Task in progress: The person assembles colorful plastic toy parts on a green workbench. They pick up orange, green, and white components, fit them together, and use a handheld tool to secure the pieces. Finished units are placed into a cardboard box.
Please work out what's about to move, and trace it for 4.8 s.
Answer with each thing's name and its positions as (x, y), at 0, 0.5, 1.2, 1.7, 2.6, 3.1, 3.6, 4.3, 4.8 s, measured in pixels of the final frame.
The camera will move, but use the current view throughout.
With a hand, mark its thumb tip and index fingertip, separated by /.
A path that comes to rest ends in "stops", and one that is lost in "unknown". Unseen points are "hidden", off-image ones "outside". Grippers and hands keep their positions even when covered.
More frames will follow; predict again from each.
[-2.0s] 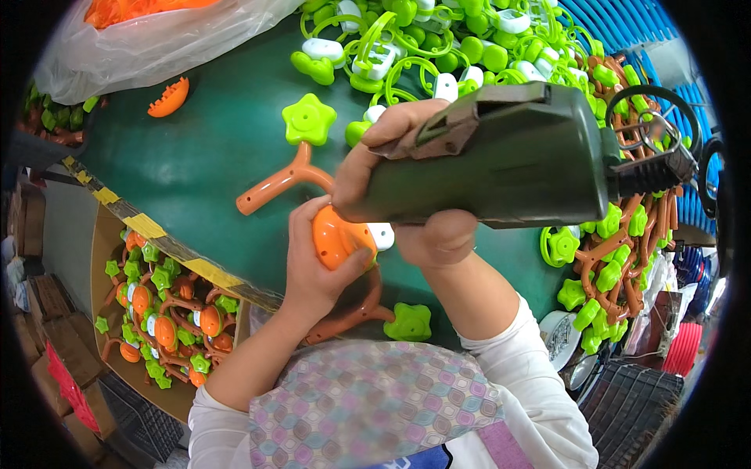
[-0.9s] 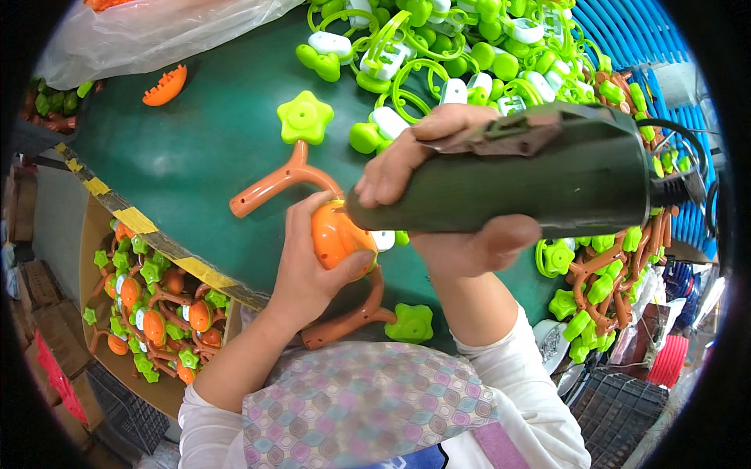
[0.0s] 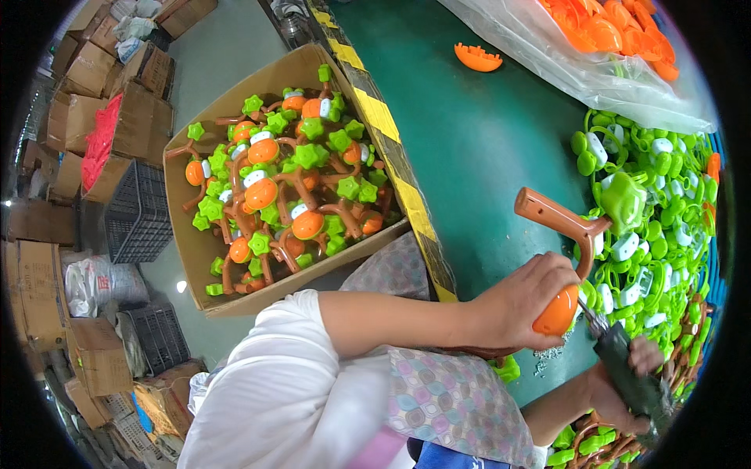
dark green electric screwdriver: (629, 375) (620, 435) (607, 402) (618, 392) (619, 389) (621, 383) (622, 377) (605, 398) (618, 394)
assembled orange toy handlebar: (555, 307) (546, 366) (331, 173) (300, 227) (332, 213) stops
assembled orange toy handlebar: hidden hidden hidden (242, 161) (242, 160) (216, 238) (208, 230) (204, 237) (204, 237)
left hand: (551, 344)/(579, 280) (540, 382)/(581, 327) (340, 175)/(316, 160) (307, 236)/(301, 204) (277, 170)/(260, 164) (234, 268)/(217, 263) (229, 237)/(220, 250) (262, 202)/(245, 204) (225, 167)/(215, 172)

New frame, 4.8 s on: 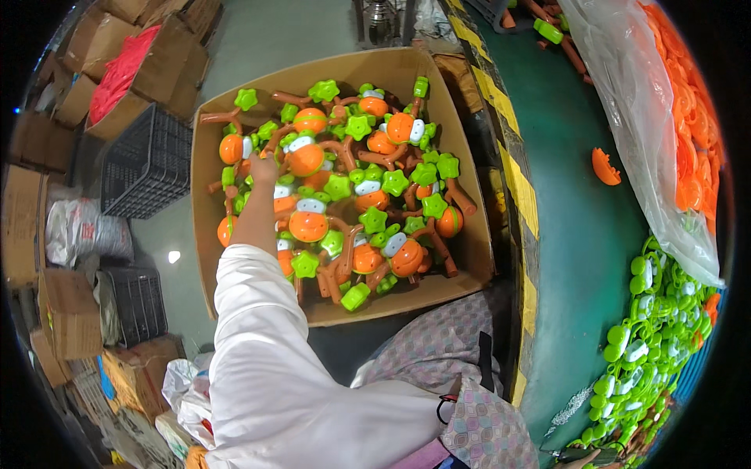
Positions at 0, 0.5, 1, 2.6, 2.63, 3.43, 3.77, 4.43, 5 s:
dark green electric screwdriver: (587, 454) (587, 458) (587, 453) (613, 410) (613, 407) outside (571, 461) (597, 451) (592, 457)
assembled orange toy handlebar: (310, 121) (300, 114) (410, 91) (507, 381) (507, 381) (566, 398) (527, 370) (270, 140) hidden
left hand: (269, 150)/(253, 152) (246, 129)/(256, 133) (198, 114)/(238, 91) (549, 390)/(556, 376) (549, 391)/(556, 376) (553, 435)/(571, 418) (575, 382)/(586, 356) (272, 154)/(266, 161) (483, 122)/(486, 102)
right hand: (600, 438)/(601, 439) (594, 446)/(590, 445) (587, 444)/(585, 445) (608, 437)/(616, 381) (609, 436)/(615, 380) outside/(603, 464) (583, 463)/(581, 455) (614, 442)/(623, 446) (583, 334)/(597, 326)

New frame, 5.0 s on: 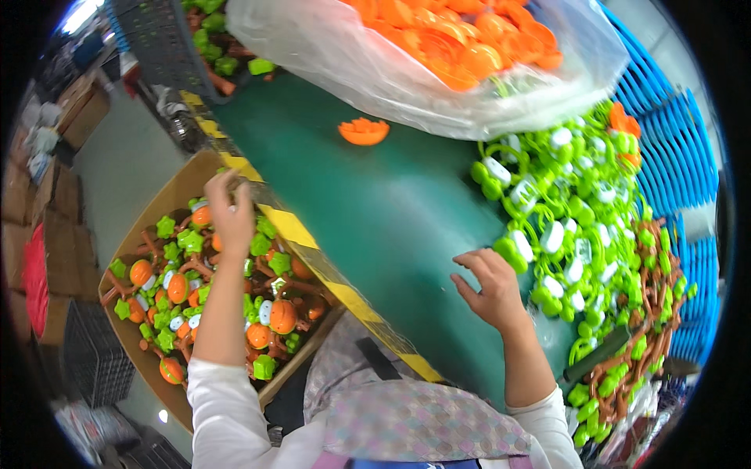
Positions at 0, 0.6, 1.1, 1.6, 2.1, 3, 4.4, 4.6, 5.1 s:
orange dome shell: (364, 131) (364, 131) (364, 131) (423, 205) (448, 181) stops
brown branch handle with green star: hidden hidden (348, 168) (347, 166) (392, 255) (407, 248) (405, 268) (409, 270) (412, 272)
green ring with white face: hidden hidden hidden (510, 142) (516, 149) (475, 248) (470, 262) stops
brown branch handle with green star: hidden hidden hidden hidden hidden hidden (621, 365) (616, 367) (638, 378)
curved green ring piece: hidden hidden hidden hidden hidden (480, 290) hidden hidden (582, 369)
left hand: (241, 187)/(233, 171) (287, 84)/(276, 61) (329, 175)/(307, 149) (328, 175)/(344, 138) (399, 262)/(406, 237) (452, 227)/(460, 222) (431, 298)/(442, 293) (431, 296)/(444, 290) (438, 297)/(442, 290)
right hand: (454, 278)/(459, 262) (434, 207)/(438, 183) (433, 153)/(429, 144) (428, 226)/(440, 199) (498, 178)/(499, 172) (475, 313)/(478, 286) (528, 337)/(534, 327) (601, 362)/(609, 353) (629, 383)/(633, 380)

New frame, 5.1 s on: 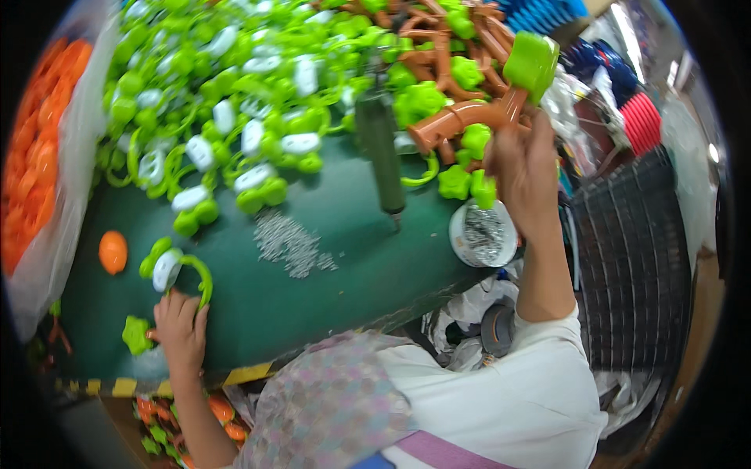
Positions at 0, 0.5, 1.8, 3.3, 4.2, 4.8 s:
orange dome shell: (113, 252) (113, 252) (113, 252) (113, 252) (134, 311) (187, 320)
brown branch handle with green star: (154, 335) (153, 340) (134, 349) (149, 342) (134, 352) (145, 339)
green ring with white face: (173, 271) (154, 279) (124, 297) (153, 281) (122, 295) (153, 287)
brown branch handle with green star: (499, 115) (215, 246) (186, 313) (212, 258) (155, 289) (206, 268)
left hand: (204, 308)/(197, 302) (190, 308)/(186, 300) (208, 324)/(172, 302) (181, 293)/(173, 292) (169, 322)/(128, 279) (192, 328)/(181, 318)
right hand: (490, 135)/(500, 120) (231, 255)/(234, 224) (226, 316)/(210, 289) (226, 262)/(222, 240) (185, 356)/(159, 311) (222, 326)/(217, 317)

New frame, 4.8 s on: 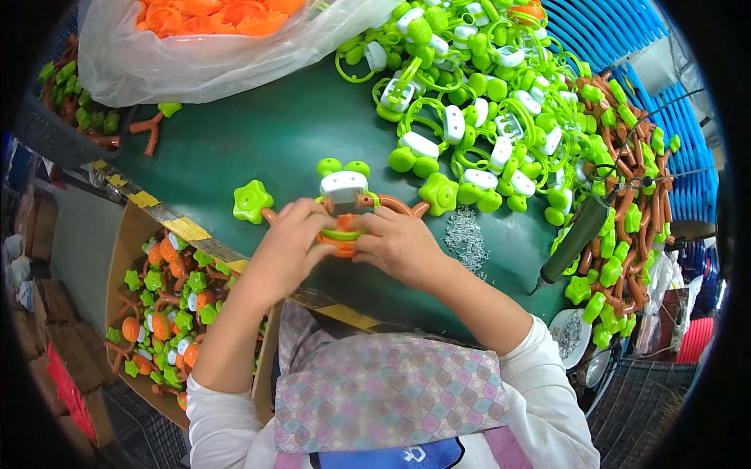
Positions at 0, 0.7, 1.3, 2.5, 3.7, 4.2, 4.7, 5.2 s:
orange dome shell: (340, 237) (327, 229) (318, 222) (292, 209) hidden hidden hidden hidden
brown branch handle with green star: (272, 219) (261, 233) (244, 212) (236, 205) (365, 293) (389, 306) (396, 309) (404, 309)
green ring with white face: (343, 188) (326, 197) hidden (302, 172) (379, 222) (407, 245) (408, 232) (416, 234)
brown branch handle with green star: (408, 213) (394, 237) (384, 240) (357, 236) (300, 170) (340, 182) (360, 184) (364, 186)
orange shell with screw holes: hidden hidden hidden (306, 180) (347, 236) (372, 242) (379, 241) (387, 243)
left hand: (331, 246)/(329, 230) (316, 244)/(326, 211) (304, 223)/(297, 198) (292, 213)/(290, 190) (347, 239)/(346, 200) (376, 228)/(368, 213) (383, 230)/(370, 215) (396, 233)/(382, 219)
right hand: (359, 263)/(364, 254) (374, 221)/(372, 205) (276, 211)/(283, 202) (306, 213)/(289, 158) (333, 199)/(341, 172) (391, 269)/(364, 217) (459, 272)/(461, 265) (451, 273)/(454, 268)

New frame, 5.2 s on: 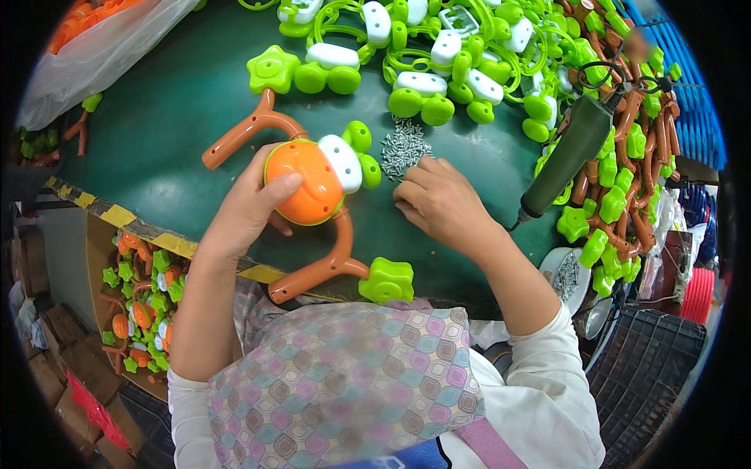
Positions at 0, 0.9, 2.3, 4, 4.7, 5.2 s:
dark green electric screwdriver: (567, 156) (567, 156) (509, 133) (559, 170) (534, 150) (498, 118)
orange shell with screw holes: (303, 182) (303, 185) (297, 195) (319, 185) stops
left hand: (301, 168)/(301, 153) (302, 173)/(300, 154) (294, 195)/(287, 157) (322, 195)/(323, 170) (334, 189)/(334, 181) (341, 200)/(319, 148)
right hand: (403, 207)/(406, 201) (331, 216)/(335, 207) (497, 113)/(494, 70) (610, 230)/(532, 97) (602, 258)/(485, 56) (520, 158)/(391, 60)

